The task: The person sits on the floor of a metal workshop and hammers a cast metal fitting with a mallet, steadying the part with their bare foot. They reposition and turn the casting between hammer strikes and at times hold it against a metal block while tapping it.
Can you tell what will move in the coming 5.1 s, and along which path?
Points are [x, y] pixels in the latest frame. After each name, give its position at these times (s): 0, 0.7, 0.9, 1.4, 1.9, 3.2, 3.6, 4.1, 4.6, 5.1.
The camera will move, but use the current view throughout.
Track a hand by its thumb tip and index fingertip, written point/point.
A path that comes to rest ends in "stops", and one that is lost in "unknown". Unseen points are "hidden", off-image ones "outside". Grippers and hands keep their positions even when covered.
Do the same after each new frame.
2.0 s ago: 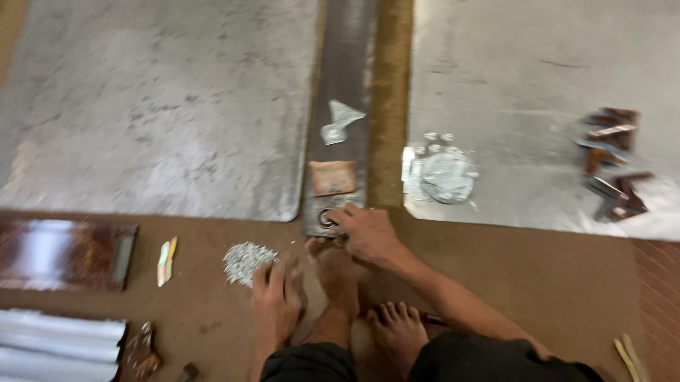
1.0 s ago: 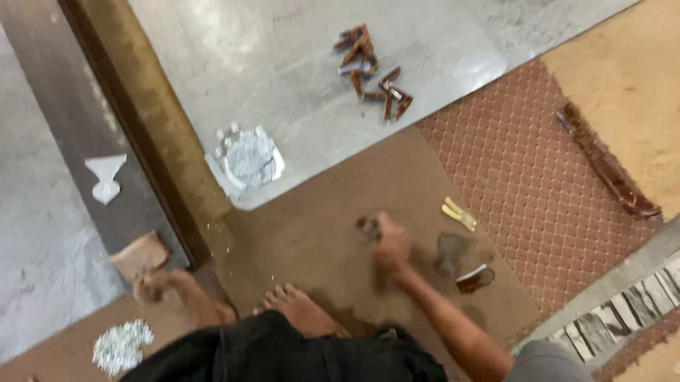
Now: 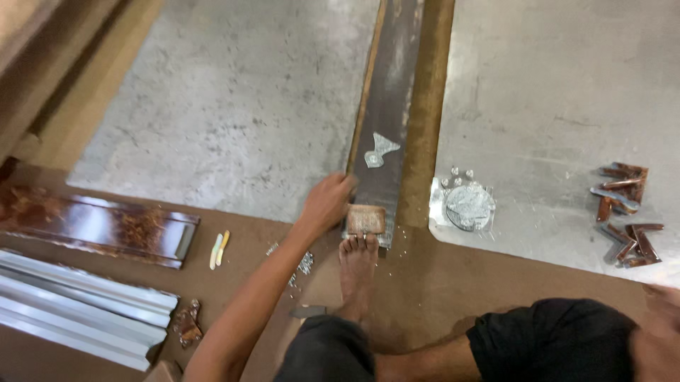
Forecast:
flared silver metal fitting: [379, 150] [377, 207] [376, 224] [374, 272] hidden [356, 215] [348, 201] stops
wooden-handled steel hammer: [305, 317] [305, 317] [305, 317] [305, 317] [305, 317] [305, 317] [305, 317] [300, 304] [303, 256] [299, 257]
dark steel punch: hidden [430, 190] [408, 225] [405, 237] [383, 243] [401, 194] [356, 186] [356, 197] hidden hidden
left hand: [352, 189]/[356, 179] [387, 172]/[387, 168] [370, 212]/[378, 205] [348, 268]/[365, 254] [343, 242]/[363, 218] [339, 208]/[353, 198] [343, 223]/[339, 207] [313, 268]/[306, 260] [309, 250]/[313, 235] [306, 258]/[308, 242]
right hand: [629, 298]/[637, 297] [415, 201]/[423, 175] [390, 233]/[390, 220] [390, 250]/[392, 250] [379, 246]/[376, 241] [381, 211]/[386, 207] [353, 204]/[352, 202] [354, 214]/[349, 207] [361, 214]/[354, 209] [354, 218]/[351, 210]

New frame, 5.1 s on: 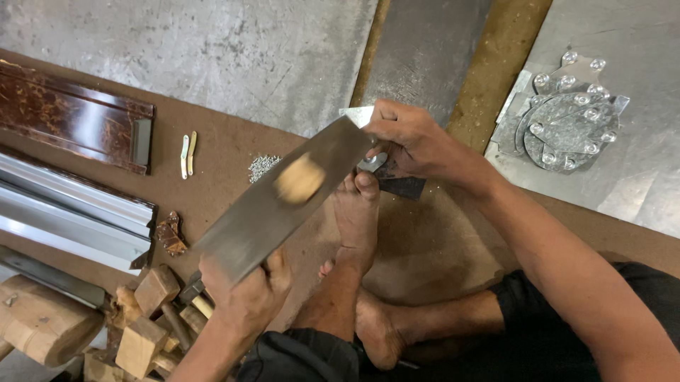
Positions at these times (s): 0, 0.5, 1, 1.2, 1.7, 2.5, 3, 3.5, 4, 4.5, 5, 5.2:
flared silver metal fitting: [360, 117] [360, 117] [360, 117] [360, 117] [360, 117] [360, 117] [360, 117] [360, 117] [360, 117] [360, 117] [360, 117] [360, 140]
wooden-handled steel hammer: [276, 212] [306, 189] [313, 196] [312, 197] [308, 198] [325, 191] [324, 192] [319, 192] [312, 189] [316, 198] [268, 266] [246, 320]
dark steel punch: hidden hidden hidden hidden hidden hidden hidden hidden [373, 160] [403, 139] [441, 113] [400, 146]
left hand: [278, 232]/[277, 220] [287, 219]/[273, 193] [289, 217]/[275, 206] [290, 227]/[276, 202] [297, 229]/[275, 206] [301, 235]/[290, 212] [301, 241]/[290, 223] [303, 240]/[288, 228] [298, 238]/[286, 221] [302, 244]/[289, 228] [372, 153]/[369, 142] [354, 167]/[348, 145]
right hand: [367, 149]/[361, 138] [372, 157]/[370, 142] [372, 160]/[368, 143] [369, 160]/[365, 143] [375, 165]/[368, 145] [374, 169]/[360, 142] [376, 171]/[354, 141] [378, 176]/[354, 143] [377, 163]/[360, 151] [376, 173]/[361, 147] [411, 122]/[419, 118] [379, 155]/[394, 143]

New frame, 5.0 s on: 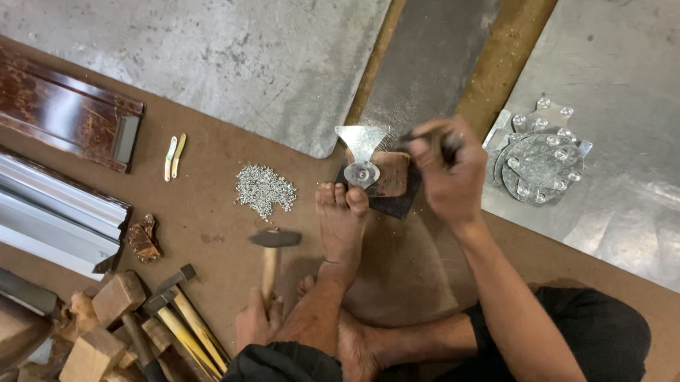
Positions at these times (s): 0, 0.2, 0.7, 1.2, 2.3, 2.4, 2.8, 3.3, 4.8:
flared silver metal fitting: [362, 154] [360, 153] [346, 161] [337, 155] stops
wooden-handled steel hammer: [271, 268] [244, 322] [244, 322] [244, 322] [313, 205] [315, 213] [320, 218] [316, 206] [314, 212]
dark steel punch: [433, 139] [392, 166] [383, 151] [421, 112] hidden hidden hidden hidden hidden
left hand: [365, 171]/[363, 160] [346, 183]/[342, 161] [321, 161]/[329, 141] [319, 177]/[307, 151] [292, 238]/[278, 205] [292, 237]/[283, 208] [299, 240]/[293, 209] [294, 242]/[291, 208] [290, 254]/[289, 207]
right hand: [405, 144]/[413, 141] [371, 173]/[387, 164] [368, 169]/[384, 158] [407, 122]/[410, 126] [368, 177]/[365, 167] [370, 177]/[366, 165] [371, 177]/[368, 163] [370, 181]/[365, 167] [368, 187]/[356, 167]

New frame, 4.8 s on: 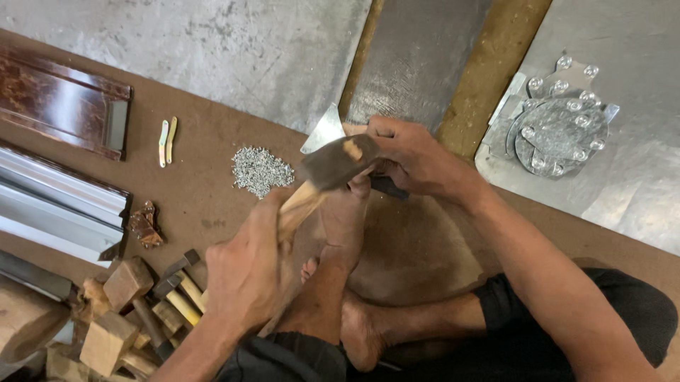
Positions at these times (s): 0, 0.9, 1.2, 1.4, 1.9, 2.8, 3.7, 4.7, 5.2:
flared silver metal fitting: [326, 132] [326, 132] [326, 132] [326, 132] [335, 146] [346, 144] [313, 135] stops
wooden-handled steel hammer: [306, 196] [311, 201] [316, 198] [306, 213] [283, 280] hidden [279, 271] [301, 188] [313, 172]
dark steel punch: hidden hidden hidden hidden [363, 152] [395, 142] [369, 132] hidden hidden
left hand: [286, 240]/[281, 192] [283, 244]/[281, 199] [284, 249]/[281, 210] [280, 250]/[278, 206] [345, 163]/[340, 146] [354, 192]/[358, 165] [365, 171]/[370, 156] [271, 223]/[261, 190] [273, 218]/[265, 184]
right hand: [366, 167]/[353, 145] [375, 165]/[347, 148] [375, 167]/[355, 159] [369, 165]/[357, 158] [363, 157]/[363, 135] [377, 144]/[400, 142] [359, 135]/[364, 132] [373, 136]/[362, 125] [370, 137]/[353, 125]

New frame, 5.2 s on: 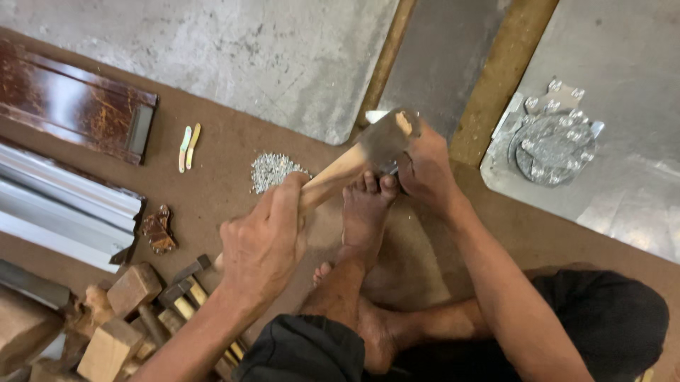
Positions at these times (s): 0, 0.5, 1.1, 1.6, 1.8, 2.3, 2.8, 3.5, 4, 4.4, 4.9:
flared silver metal fitting: [375, 117] [375, 117] [375, 117] [375, 117] [375, 117] [375, 117] [375, 117] [409, 136] [402, 147] [392, 151] [392, 158]
wooden-handled steel hammer: [339, 173] [338, 172] [342, 177] [334, 191] [333, 183] [339, 185] [315, 188] [304, 259] [307, 257] [309, 255] [312, 253]
dark steel punch: hidden hidden hidden hidden hidden hidden [391, 150] [448, 112] [443, 132] [415, 114] [416, 127]
left hand: [305, 212]/[302, 178] [303, 211]/[300, 174] [302, 216]/[303, 175] [302, 219]/[301, 180] [299, 219]/[297, 184] [296, 227]/[298, 185] [299, 223]/[299, 188] [315, 192]/[305, 154] [353, 175]/[376, 153] [367, 178]/[375, 151] [384, 180]/[395, 157]
right hand: [392, 142]/[377, 130] [395, 144]/[388, 135] [387, 145]/[378, 136] [392, 145]/[384, 140] [388, 148]/[380, 139] [387, 145]/[383, 143] [393, 147]/[382, 139] [411, 134]/[445, 121] [407, 142]/[441, 137] [416, 114]/[409, 115] [420, 132]/[405, 129]

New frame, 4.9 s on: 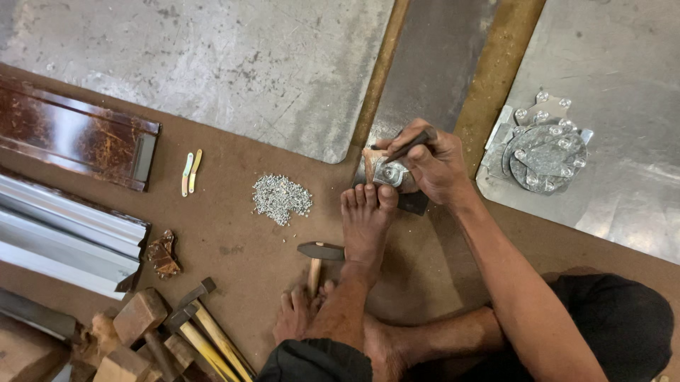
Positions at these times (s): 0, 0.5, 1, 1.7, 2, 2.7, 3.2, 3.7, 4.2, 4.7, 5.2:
wooden-handled steel hammer: [316, 272] [295, 236] [338, 170] [348, 172] [346, 178] [347, 177] [347, 183] [345, 190] [346, 198] [342, 204] [293, 235]
dark steel punch: [409, 145] [385, 149] [387, 149] hidden hidden hidden hidden hidden hidden hidden [409, 144]
left hand: [383, 196]/[391, 174] [306, 248]/[291, 230] [309, 202]/[309, 175] [313, 215]/[315, 183] [311, 209]/[313, 180] [313, 225]/[314, 194] [313, 231]/[314, 203] [313, 234]/[314, 208] [314, 232]/[315, 208] [314, 233]/[316, 200] [380, 193]/[379, 175]
right hand: [413, 150]/[399, 147] [387, 152]/[380, 148] [380, 157]/[381, 147] [388, 157]/[383, 146] [387, 156]/[380, 149] [385, 166]/[379, 150] [385, 165]/[376, 155] [380, 168]/[377, 157] [381, 169]/[368, 152] [388, 168]/[370, 154] [407, 156]/[404, 148]

